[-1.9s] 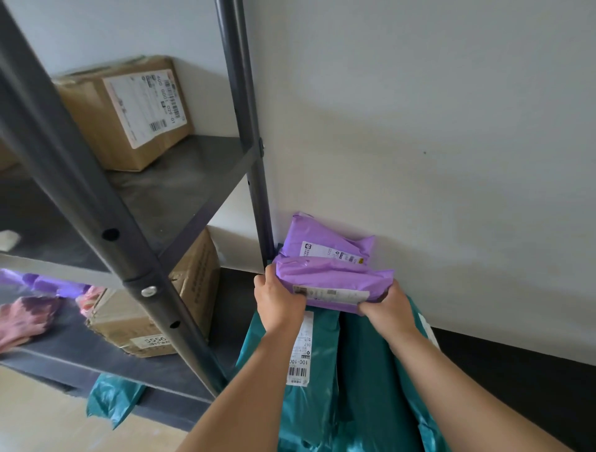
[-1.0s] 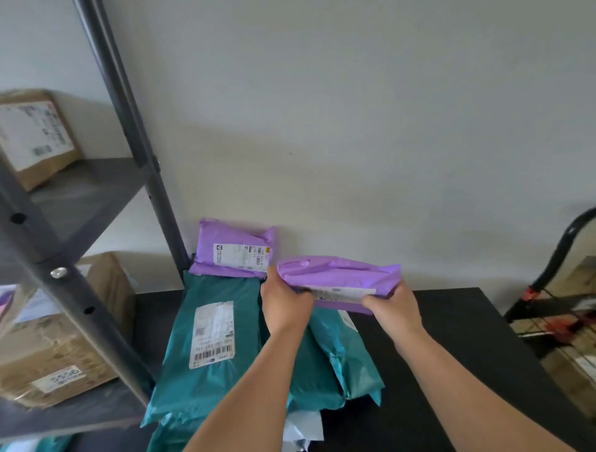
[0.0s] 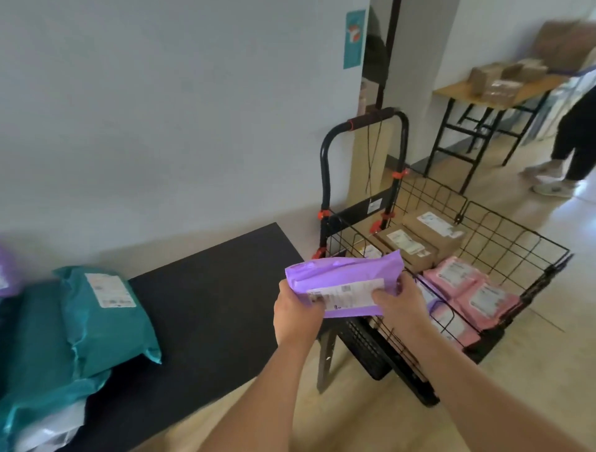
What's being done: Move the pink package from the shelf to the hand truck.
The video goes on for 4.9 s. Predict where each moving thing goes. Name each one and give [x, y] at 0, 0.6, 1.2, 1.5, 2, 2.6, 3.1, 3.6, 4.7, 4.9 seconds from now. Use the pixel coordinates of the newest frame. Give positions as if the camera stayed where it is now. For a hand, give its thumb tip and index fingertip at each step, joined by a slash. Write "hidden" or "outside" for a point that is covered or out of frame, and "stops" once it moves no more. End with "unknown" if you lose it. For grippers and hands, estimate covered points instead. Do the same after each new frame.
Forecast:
purple mailer package: [345, 285] [440, 260] [465, 252] [456, 282] [452, 332] [456, 324] [463, 325] [463, 325] hidden hidden
left hand: [325, 294]/[301, 277] [419, 274]/[398, 263] [451, 261]/[436, 262] [442, 291]/[434, 295] [450, 342]/[438, 354] [439, 329]/[431, 338] [445, 292]/[436, 299] [417, 275]/[412, 280] outside outside
right hand: [371, 291]/[385, 273] [468, 270]/[479, 266] [497, 254]/[498, 253] [486, 279]/[483, 280] [464, 316]/[469, 320] [468, 311]/[479, 312] [460, 279]/[470, 280] [430, 252]/[429, 258] [296, 426]/[296, 426] [259, 432]/[262, 437]

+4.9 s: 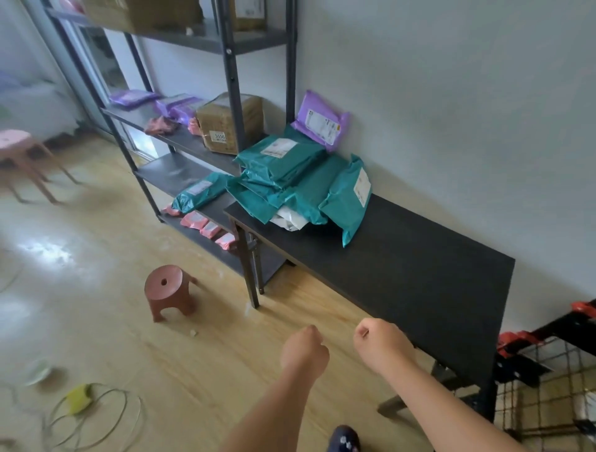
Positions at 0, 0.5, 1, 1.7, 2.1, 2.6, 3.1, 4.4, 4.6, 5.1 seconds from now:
purple mailer package: [320, 121] [320, 121] [320, 121] [320, 121] [323, 122] [323, 129] [336, 127] [500, 322] [530, 355] outside
left hand: [312, 344]/[316, 336] [277, 259]/[285, 260] [284, 180]/[293, 181] [299, 132]/[301, 123] [306, 125]/[301, 111] [303, 132]/[305, 122] [316, 126]/[320, 119] [468, 287]/[480, 283] [495, 316]/[505, 312] [592, 393]/outside
right hand: [357, 330]/[355, 335] [324, 243]/[320, 249] [329, 173]/[324, 176] [332, 144]/[343, 140] [329, 140]/[344, 137] [333, 143]/[343, 137] [349, 141]/[353, 136] outside/[590, 350] outside outside

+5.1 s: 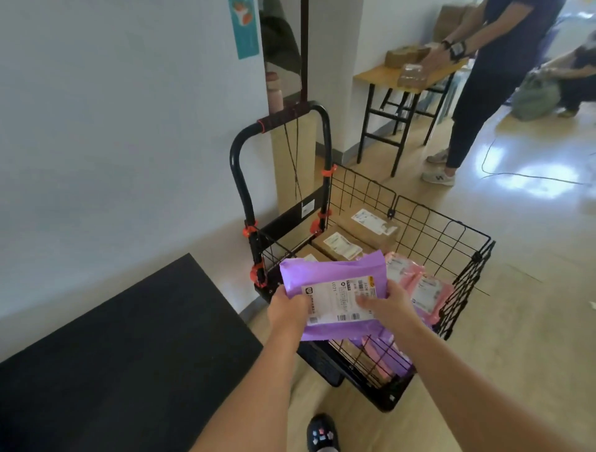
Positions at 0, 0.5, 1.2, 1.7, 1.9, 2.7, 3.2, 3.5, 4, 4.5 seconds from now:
purple mailer package: [335, 296] [378, 261] [411, 270] [423, 306] [421, 305] [419, 310] [419, 310] [419, 310] [419, 310] hidden
left hand: [299, 302]/[301, 291] [356, 261]/[351, 256] [404, 266]/[391, 270] [413, 295]/[404, 301] [406, 301]/[397, 303] [408, 328]/[392, 320] [399, 306]/[388, 302] [388, 290]/[373, 285] [358, 351]/[340, 342] outside
right hand: [357, 299]/[366, 289] [400, 248]/[412, 239] [433, 244]/[433, 237] [438, 282]/[433, 271] [431, 281]/[409, 268] [426, 295]/[402, 296] [418, 280]/[407, 284] [403, 267]/[395, 272] [369, 308]/[365, 312] outside

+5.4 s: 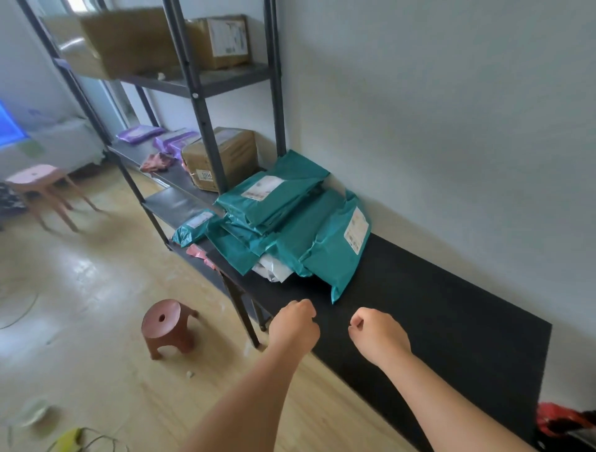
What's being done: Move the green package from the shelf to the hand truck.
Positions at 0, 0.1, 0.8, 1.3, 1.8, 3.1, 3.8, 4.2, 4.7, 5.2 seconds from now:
narrow green mailer package: [342, 245] [342, 245] [342, 245] [340, 250] [344, 254] [456, 382] outside outside outside outside
left hand: [305, 319]/[312, 307] [306, 302]/[313, 291] [334, 222]/[321, 213] [347, 224]/[331, 212] [351, 234]/[338, 212] [463, 350]/[469, 339] outside outside outside outside
right hand: [351, 322]/[351, 321] [350, 305]/[350, 303] [353, 252]/[359, 249] [351, 237]/[363, 241] [354, 241]/[360, 247] [496, 369]/[499, 376] outside outside outside outside

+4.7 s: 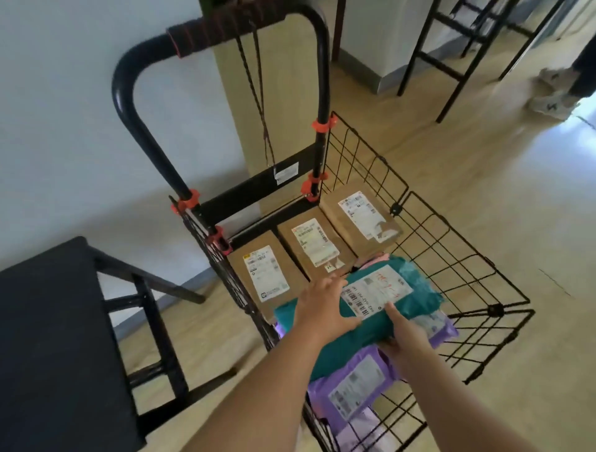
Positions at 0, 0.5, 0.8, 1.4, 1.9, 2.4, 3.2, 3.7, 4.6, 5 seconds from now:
narrow green mailer package: [359, 308] [349, 308] [352, 308] [350, 306] [336, 310] stops
left hand: [362, 317]/[345, 277] [343, 324]/[327, 300] [352, 323]/[350, 315] [352, 331]/[345, 311] [331, 333]/[319, 309] [263, 367]/[252, 346] outside outside outside outside
right hand: [382, 307]/[388, 316] [374, 319]/[374, 321] [377, 297]/[380, 300] [370, 304]/[371, 297] [360, 299]/[355, 302] [289, 323]/[285, 322] outside outside outside outside

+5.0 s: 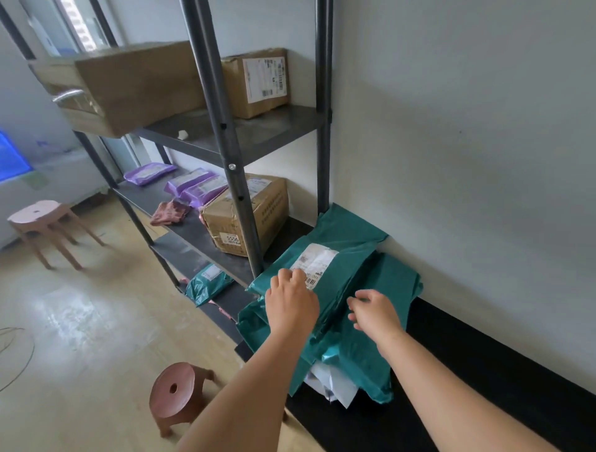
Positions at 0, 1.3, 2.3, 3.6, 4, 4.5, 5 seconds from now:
wide green mailer package: [321, 259] [343, 271] outside hidden hidden hidden hidden
left hand: [306, 286]/[301, 271] [321, 251]/[305, 231] outside unknown
right hand: [349, 297]/[352, 292] [332, 260]/[345, 261] outside unknown

